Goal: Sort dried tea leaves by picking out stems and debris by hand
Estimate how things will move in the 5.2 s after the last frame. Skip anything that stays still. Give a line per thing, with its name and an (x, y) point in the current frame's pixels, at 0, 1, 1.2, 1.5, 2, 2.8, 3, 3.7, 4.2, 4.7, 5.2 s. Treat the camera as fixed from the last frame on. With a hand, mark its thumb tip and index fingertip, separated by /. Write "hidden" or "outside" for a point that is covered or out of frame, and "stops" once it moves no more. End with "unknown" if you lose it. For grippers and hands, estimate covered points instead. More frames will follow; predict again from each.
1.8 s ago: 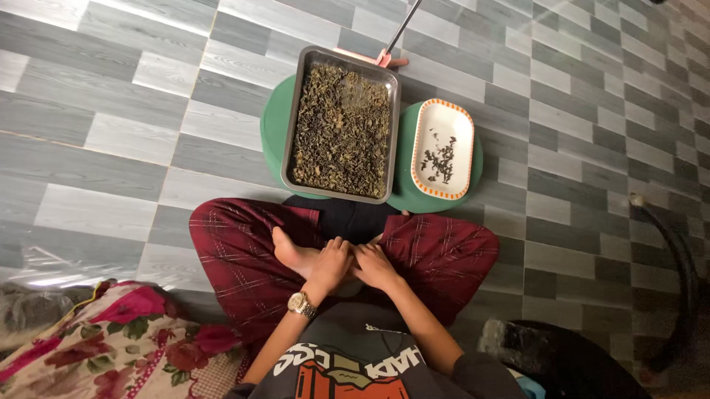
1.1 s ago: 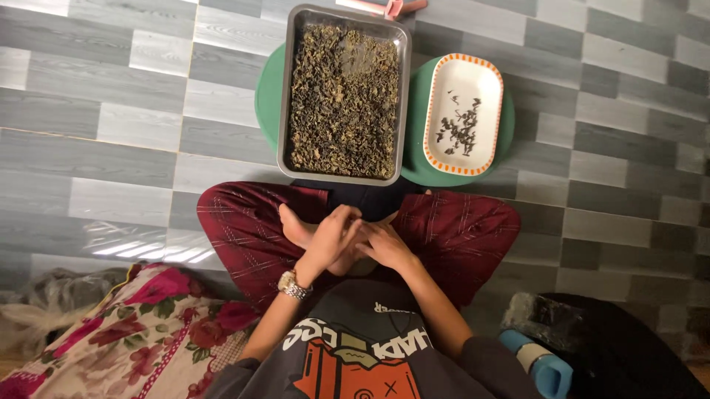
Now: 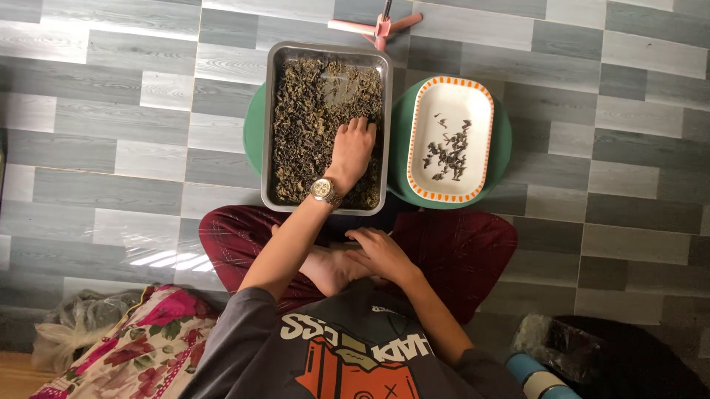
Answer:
left hand: (366, 147)/(368, 136) (340, 184)/(335, 180) (340, 189)/(333, 185) (350, 187)/(340, 186) (338, 180)/(328, 164) (335, 176)/(333, 167) (336, 174)/(333, 166) (331, 168)/(327, 152) (329, 168)/(328, 156) (327, 169)/(328, 156) (323, 170)/(322, 157)
right hand: (346, 252)/(346, 235) (341, 194)/(342, 178) (338, 197)/(336, 185) (346, 191)/(344, 188) (400, 179)/(405, 174) (348, 187)/(348, 154) (344, 184)/(344, 157) (340, 169)/(337, 157) (338, 167)/(339, 158) (336, 167)/(336, 158) (333, 163)/(335, 159)

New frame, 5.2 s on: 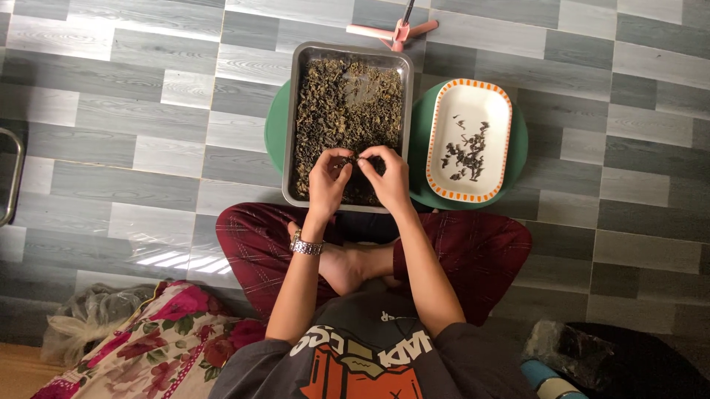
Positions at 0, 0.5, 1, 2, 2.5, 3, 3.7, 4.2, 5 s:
small dark tea stem: hidden (370, 156) (373, 159) (455, 150) hidden hidden hidden hidden hidden
left hand: (348, 166)/(348, 152) (348, 165)/(349, 151) (369, 160)/(370, 155) (334, 159)/(333, 159) (330, 168)/(328, 166) (348, 167)/(346, 161) (346, 158)/(349, 158) (350, 162)/(354, 160) (344, 162)/(347, 161)
right hand: (359, 158)/(361, 155) (373, 157)/(374, 150) (372, 162)/(373, 155) (455, 152)/(458, 147) (405, 152)/(402, 150) (359, 165)/(355, 160) (361, 161)/(359, 157) (406, 159)/(403, 154) unknown

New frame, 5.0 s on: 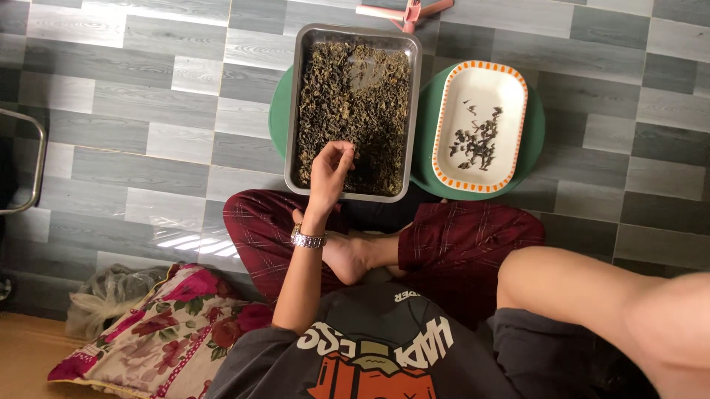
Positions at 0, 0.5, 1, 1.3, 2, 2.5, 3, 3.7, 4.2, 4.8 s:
dried tea leaf with stem: (353, 145) (353, 144) (357, 148) (354, 148) (365, 152) (367, 149) (377, 150) (375, 157) (369, 157) hidden
left hand: (351, 150)/(354, 148) (351, 146)/(355, 145) (354, 149)/(358, 149) (352, 152)/(355, 149) (358, 152)/(361, 150) (361, 149)/(362, 144) (371, 153)/(372, 146) (372, 163)/(371, 150) (362, 161)/(360, 155) (345, 148)/(343, 146)

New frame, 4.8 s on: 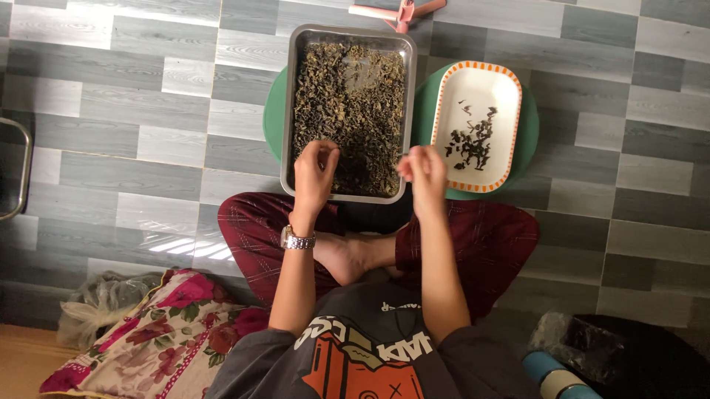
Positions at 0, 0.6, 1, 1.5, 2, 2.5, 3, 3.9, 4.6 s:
left hand: (337, 149)/(336, 147) (346, 152)/(336, 145) (359, 146)/(349, 127) (354, 141)/(349, 120) (354, 146)/(344, 118) (354, 149)/(344, 123) (354, 147)/(346, 129) (348, 146)/(345, 134) (356, 148)/(352, 138)
right hand: (415, 149)/(409, 157) (465, 143)/(475, 140) (374, 138)/(366, 120) (367, 139)/(362, 125) (361, 140)/(357, 124) (362, 137)/(357, 125) (370, 136)/(363, 126) (380, 133)/(370, 126) (382, 130)/(370, 125)

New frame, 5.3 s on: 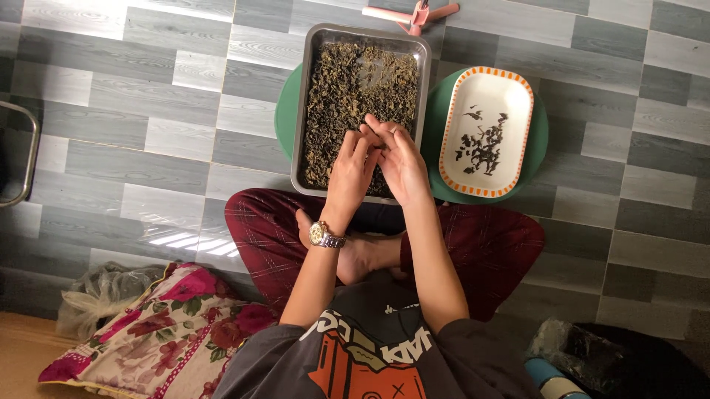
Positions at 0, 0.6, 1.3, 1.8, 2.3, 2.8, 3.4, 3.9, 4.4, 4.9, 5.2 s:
left hand: (378, 151)/(377, 145) (376, 151)/(375, 149) (379, 153)/(380, 147) (382, 155)/(379, 151) (445, 174)/(452, 167) (437, 191)/(437, 188) (379, 166)/(378, 158) (351, 165)/(351, 157) (360, 170)/(360, 163) (372, 168)/(351, 152) (368, 166)/(352, 144)
right hand: (397, 131)/(383, 126) (409, 126)/(370, 121) (413, 129)/(375, 118) (417, 132)/(381, 121) (473, 139)/(464, 138) (480, 131)/(476, 130) (368, 137)/(371, 119) (363, 128)/(364, 119) (398, 118)/(384, 111) (472, 119)/(457, 116) (486, 130)/(478, 122)

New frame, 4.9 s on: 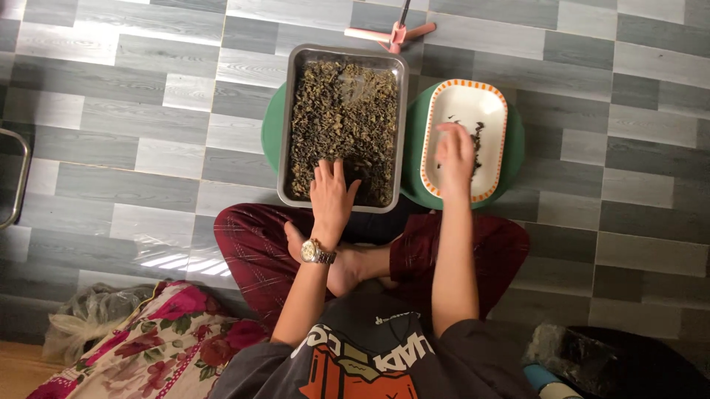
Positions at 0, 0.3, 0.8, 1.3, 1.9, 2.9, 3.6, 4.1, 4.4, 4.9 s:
left hand: (359, 180)/(338, 165) (356, 178)/(339, 158) (350, 175)/(335, 148) (355, 165)/(339, 138) (348, 163)/(341, 144) (332, 153)/(333, 145) (355, 155)/(354, 145) (349, 151)/(346, 141) (341, 155)/(345, 149) (334, 153)/(336, 152)
right hand: (451, 130)/(437, 127) (466, 139)/(458, 132) (373, 152)/(371, 144) (366, 137)/(352, 138) (359, 153)/(354, 140) (348, 147)/(347, 135) (367, 148)/(363, 142) (388, 150)/(382, 151) (393, 158)/(387, 156) (378, 156)/(372, 153)

